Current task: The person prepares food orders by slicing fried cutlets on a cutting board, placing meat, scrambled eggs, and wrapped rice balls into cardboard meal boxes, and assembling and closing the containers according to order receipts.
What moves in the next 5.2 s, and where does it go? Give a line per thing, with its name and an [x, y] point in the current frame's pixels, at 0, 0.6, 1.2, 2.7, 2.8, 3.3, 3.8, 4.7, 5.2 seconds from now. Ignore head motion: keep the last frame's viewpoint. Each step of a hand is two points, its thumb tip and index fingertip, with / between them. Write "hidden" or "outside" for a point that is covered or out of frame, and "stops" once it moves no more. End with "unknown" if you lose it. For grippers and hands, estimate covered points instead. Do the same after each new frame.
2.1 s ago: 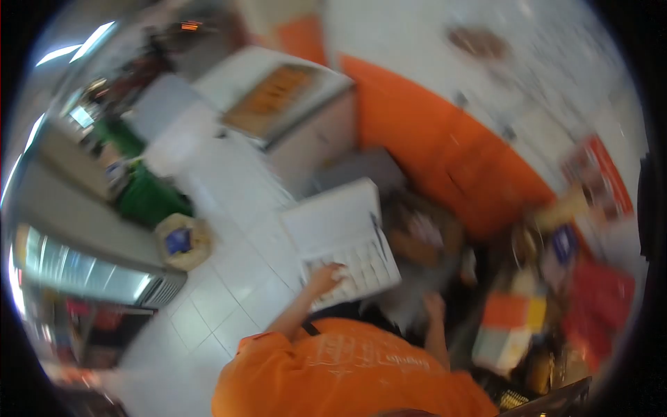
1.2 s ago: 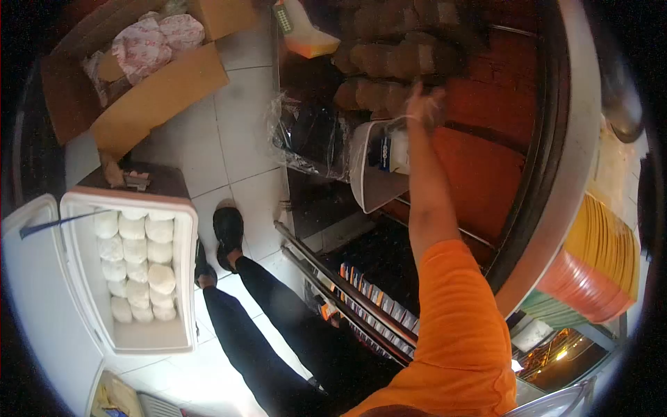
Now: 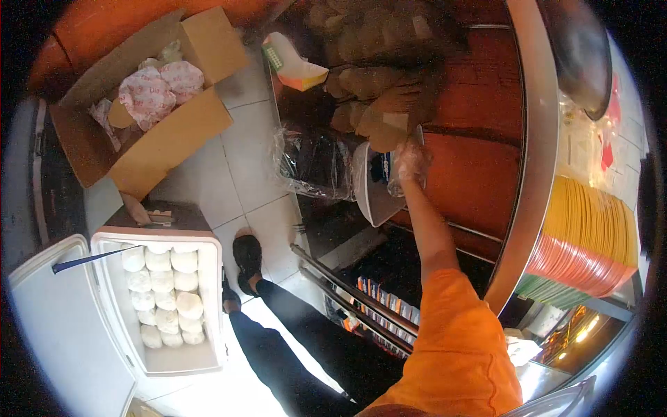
stack of brown paper trays: [394, 117] [305, 298] hidden outside outside outside hidden outside outside
left hand: outside/[260, 416] outside unknown
right hand: [402, 140]/[407, 141] [385, 320]/[373, 304] unknown

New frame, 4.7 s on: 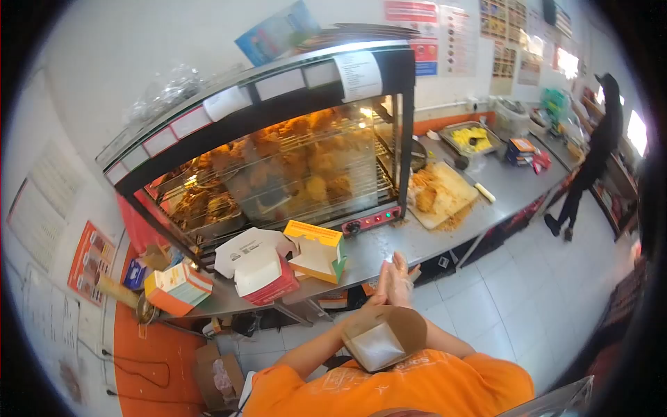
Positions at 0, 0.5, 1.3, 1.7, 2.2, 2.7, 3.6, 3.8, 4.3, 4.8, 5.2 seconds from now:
stack of brown paper trays: [382, 337] [364, 322] [372, 273] [386, 248] [356, 235] [367, 237] stops
white order receipt: [226, 102] [226, 102] [226, 102] [226, 102] [226, 102] [232, 102] [251, 132] [255, 139] [438, 313] outside [423, 413]
left hand: [385, 292]/[392, 269] [401, 285]/[402, 270] [354, 221]/[361, 213] [253, 171]/[254, 159] [222, 102]/[221, 87] [234, 113]/[215, 86] [217, 107]/[197, 93] [245, 130]/[241, 107] [433, 320]/[442, 305] [409, 289]/[408, 285] [384, 259]/[386, 250]
right hand: [387, 268]/[395, 256] [457, 269]/[461, 259] [388, 286]/[390, 268] [394, 261]/[401, 249] [349, 262]/[379, 238] [397, 283]/[423, 276] [389, 276]/[406, 269] [392, 276]/[404, 270] [446, 321]/[441, 317] outside [427, 414]/outside

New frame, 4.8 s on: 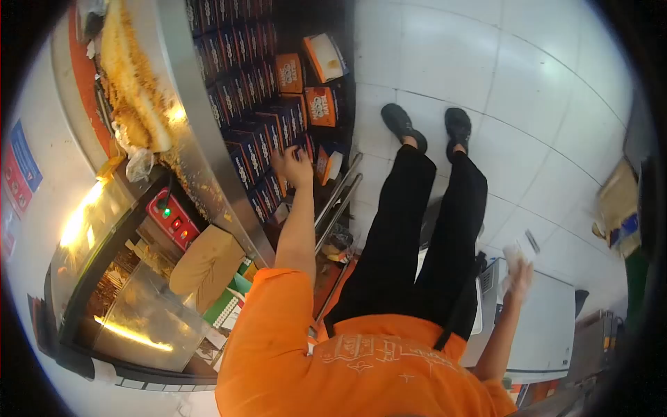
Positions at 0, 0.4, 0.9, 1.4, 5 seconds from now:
white order receipt: [523, 248] [501, 235] [512, 242] [515, 242] hidden
orange and navy Mang Katsu box: hidden [206, 196] [208, 193] [216, 193] [115, 145]
left hand: [301, 150]/[294, 148] [247, 178]/[229, 189] [233, 186]/[219, 201] [242, 196]/[228, 221] [60, 258]/[49, 225]
right hand: [519, 264]/[524, 258] [503, 248]/[505, 248] [513, 253]/[517, 254] [518, 251]/[519, 250] unknown

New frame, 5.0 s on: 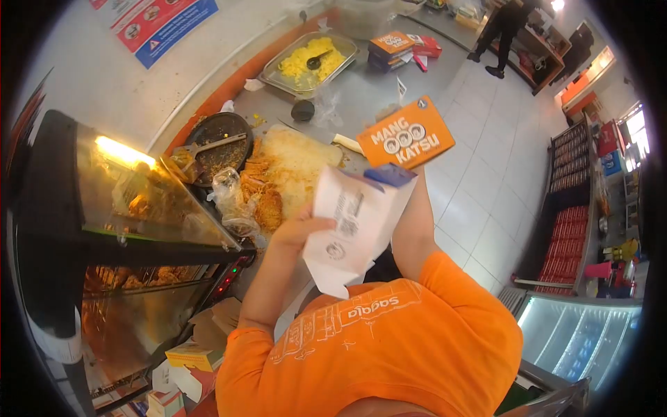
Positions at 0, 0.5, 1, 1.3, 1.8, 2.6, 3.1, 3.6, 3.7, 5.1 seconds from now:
white order receipt: hidden hidden [394, 81] [385, 94] [392, 89] [378, 88] [394, 113] [408, 126] stops
orange and navy Mang Katsu box: [356, 224] [359, 109] [352, 82] stops
orange and navy Mang Katsu box: hidden hidden [413, 108] [422, 99] [405, 115] [436, 111] [437, 102] [395, 107] stops
white-handled knife: [336, 139] [336, 139] [336, 139] [336, 139] [336, 139] [336, 139] [336, 139] [336, 139] [336, 139] [339, 183]
breaded fried cutlet: [269, 211] [269, 211] [269, 211] [269, 211] [269, 211] [269, 211] [269, 211] [269, 211] [269, 209] [307, 173]
left hand: [331, 224]/[338, 198] [358, 68]/[353, 53] [428, 115]/[416, 83] [441, 108]/[421, 70] [402, 93]/[400, 88] [390, 110]/[379, 105] [405, 129]/[396, 120] [345, 155]/[327, 153] [304, 191]/[281, 190] [307, 136]/[292, 122]

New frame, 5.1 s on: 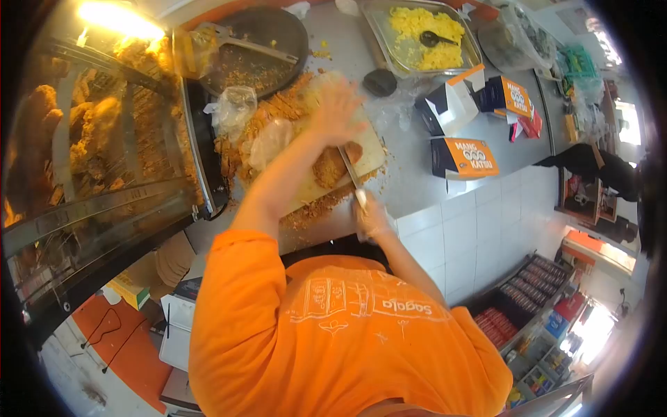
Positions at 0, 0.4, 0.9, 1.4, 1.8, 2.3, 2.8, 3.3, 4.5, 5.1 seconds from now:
white-handled knife: [356, 186] [345, 185] [338, 191] [334, 208] [370, 177] [377, 145] stops
breaded fried cutlet: [336, 164] [336, 164] [336, 164] [336, 164] [336, 164] [328, 167] [464, 106] [458, 102] stops
left hand: [366, 124]/[362, 93] [355, 119]/[352, 87] [348, 129]/[348, 91] [343, 148]/[339, 111] [302, 163]/[300, 111] [264, 209]/[270, 201] [276, 242]/[274, 237] [300, 317]/[299, 319] [294, 403]/[297, 401] [299, 393]/[303, 389]
right hand: [355, 201]/[361, 195] [342, 202]/[349, 197] [336, 211]/[341, 204] [335, 225]/[340, 220] [367, 198]/[380, 191] [318, 181]/[320, 157] [461, 106]/[466, 104] [372, 177]/[390, 150] [215, 352]/[205, 345] outside

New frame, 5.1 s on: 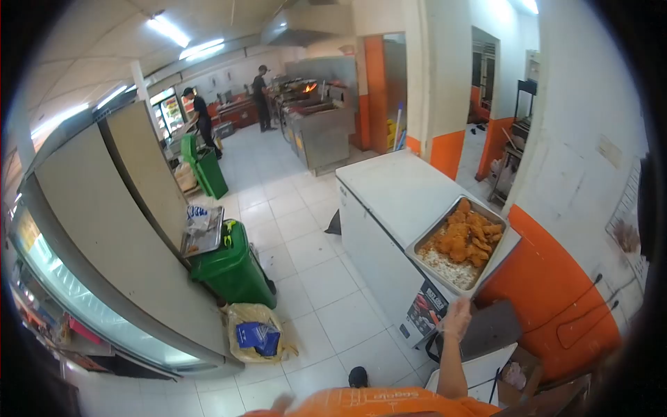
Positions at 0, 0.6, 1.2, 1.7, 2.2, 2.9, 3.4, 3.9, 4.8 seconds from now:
breaded fried cutlet: hidden [452, 231] [452, 229] [463, 247] [323, 275] hidden hidden hidden hidden
right hand: [457, 303]/[462, 298] [443, 249]/[447, 231] [444, 234]/[448, 219] [391, 267]/[395, 257] [268, 331]/[270, 326] unknown

